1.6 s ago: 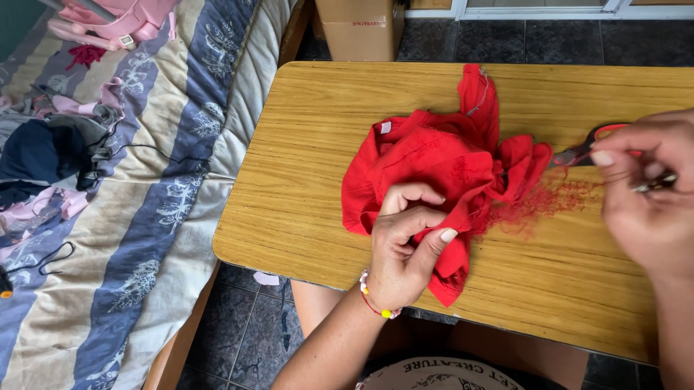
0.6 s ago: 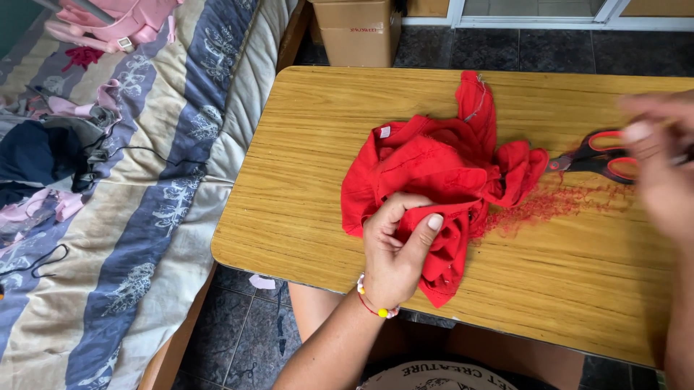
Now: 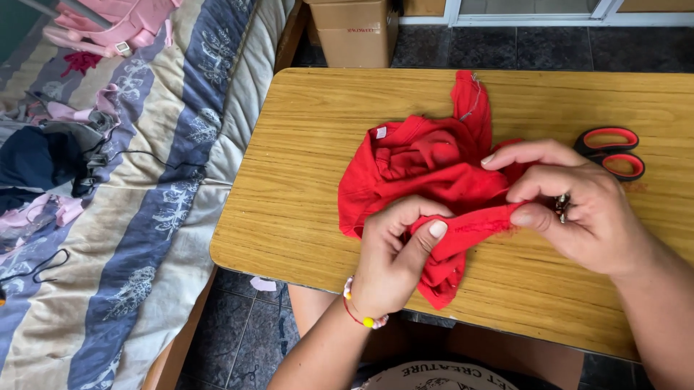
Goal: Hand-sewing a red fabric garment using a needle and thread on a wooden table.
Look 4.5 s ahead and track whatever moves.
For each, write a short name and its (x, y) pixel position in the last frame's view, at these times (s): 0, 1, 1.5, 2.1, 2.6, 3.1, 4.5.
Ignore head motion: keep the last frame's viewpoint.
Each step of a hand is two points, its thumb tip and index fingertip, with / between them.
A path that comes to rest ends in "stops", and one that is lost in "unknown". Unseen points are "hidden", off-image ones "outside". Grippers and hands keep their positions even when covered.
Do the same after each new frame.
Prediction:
metal thread snips: (562, 206) (558, 190) (560, 204) (570, 205) (579, 207) (662, 167) (527, 257)
left hand: (446, 223)/(452, 226) (458, 244)/(461, 238) (454, 244)/(450, 243) (455, 241)/(448, 247) (450, 247)/(442, 253) (448, 248)/(440, 254) (444, 241)/(442, 247)
right hand: (513, 210)/(510, 209) (510, 184)/(497, 174) (505, 215)/(502, 205) unknown

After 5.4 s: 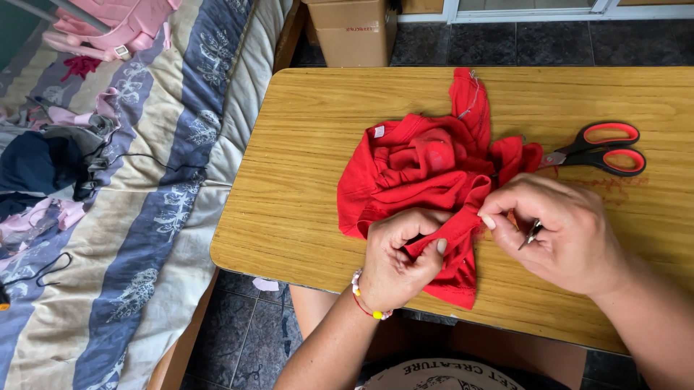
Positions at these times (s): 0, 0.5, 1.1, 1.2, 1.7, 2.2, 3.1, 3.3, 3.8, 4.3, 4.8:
metal thread snips: (529, 233) (605, 188) (510, 257) (508, 254) (576, 224) (519, 253) hidden hidden (514, 255) (573, 215) (606, 202)
left hand: (443, 240)/(442, 247) (437, 234)/(435, 245) (442, 236)/(441, 246) (442, 237)/(440, 246) (436, 233)/(433, 245) (441, 235)/(441, 243) (436, 227)/(440, 233) (437, 226)/(444, 229) (430, 224)/(447, 222) (448, 227)/(445, 222) (444, 220)/(444, 221)
right hand: (493, 212)/(490, 214) (563, 160)/(565, 164) (486, 213)/(479, 218) (491, 209)/(488, 215) (518, 195)/(521, 185) (493, 209)/(488, 214) unknown

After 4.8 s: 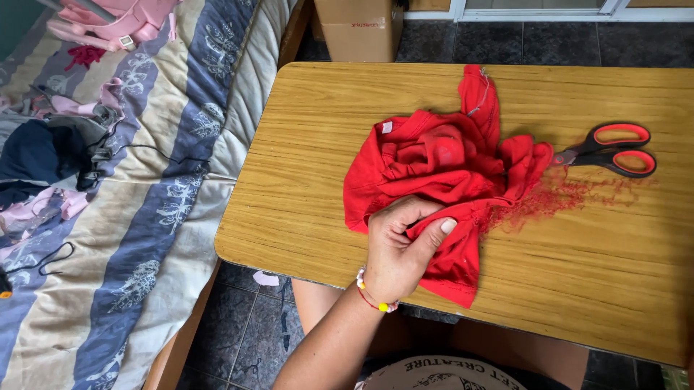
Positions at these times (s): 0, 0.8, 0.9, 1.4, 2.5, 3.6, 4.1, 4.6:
metal thread snips: (618, 201) (692, 173) (678, 181) hidden (642, 183) hidden hidden (523, 219)
right hand: (681, 147)/(685, 154) (638, 182)/(589, 206) (657, 175)/(616, 214) (591, 180)/(586, 122) (601, 185)/(595, 210) unknown

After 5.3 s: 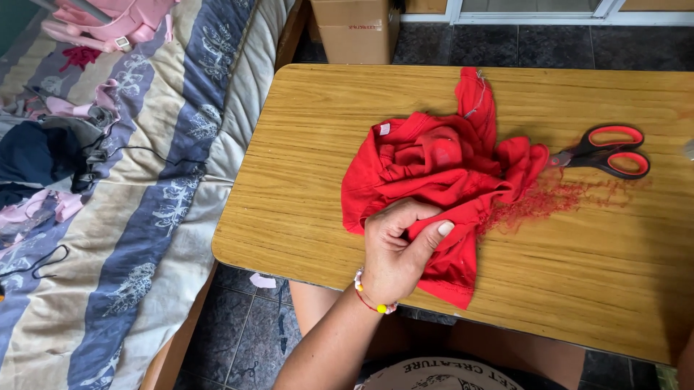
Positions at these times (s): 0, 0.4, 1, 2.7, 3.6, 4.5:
red garment: (432, 175) (433, 176) (432, 176) (429, 177) (440, 191) (441, 178)
metal thread snips: (596, 217) (659, 216) (520, 263) (679, 153) (605, 172) (539, 267)
left hand: (449, 221)/(447, 223) (447, 222)/(452, 226) (452, 227)/(458, 226) (452, 228)/(454, 222) (413, 235)/(426, 243) (465, 233)/(449, 270)

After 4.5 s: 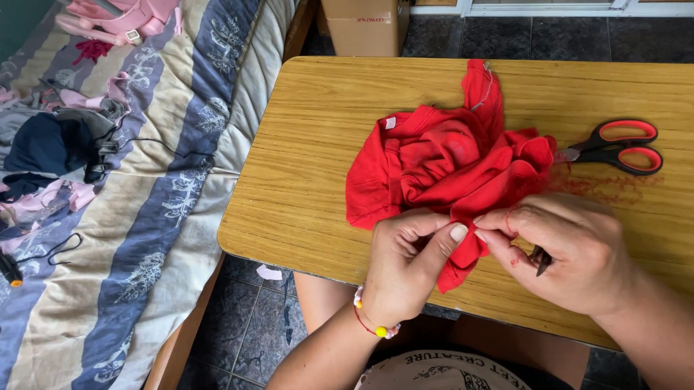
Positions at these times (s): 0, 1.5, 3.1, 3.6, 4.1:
metal thread snips: (540, 259) (552, 259) hidden hidden (645, 186)
left hand: (465, 224)/(448, 261) (468, 223)/(444, 259) (429, 201)/(439, 226) (422, 198)/(423, 224) (434, 211)/(434, 232)

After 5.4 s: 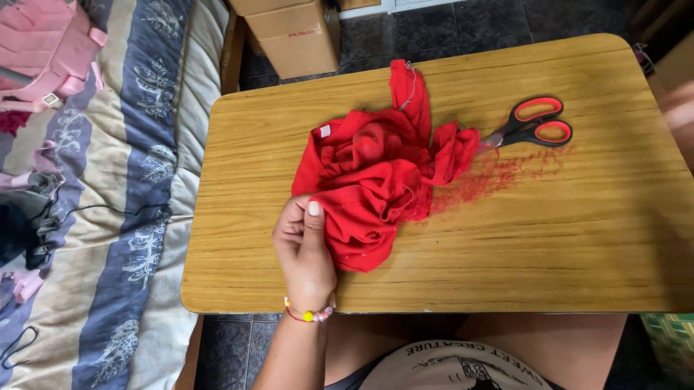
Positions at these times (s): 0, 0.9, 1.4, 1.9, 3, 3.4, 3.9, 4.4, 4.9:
red garment: (374, 173) (386, 202) (386, 202) (386, 202) (386, 202) (386, 202) (407, 178) (349, 180) (374, 166)
metal thread snips: hidden (564, 122) (643, 29) (481, 114) (478, 120) (478, 120) (478, 120) (478, 120) hidden
tangle of red thread: (483, 181) (469, 142) (370, 100) (396, 67) (515, 119) (479, 135) (605, 89) (526, 108) (462, 122)
left hand: (315, 206)/(330, 214) (484, 141)/(479, 155) (383, 83)/(385, 120) (402, 51)/(412, 94) (445, 156)/(444, 182) (436, 140)/(487, 128) (360, 160)/(377, 148) (247, 189)/(250, 170) (343, 214)/(321, 153)

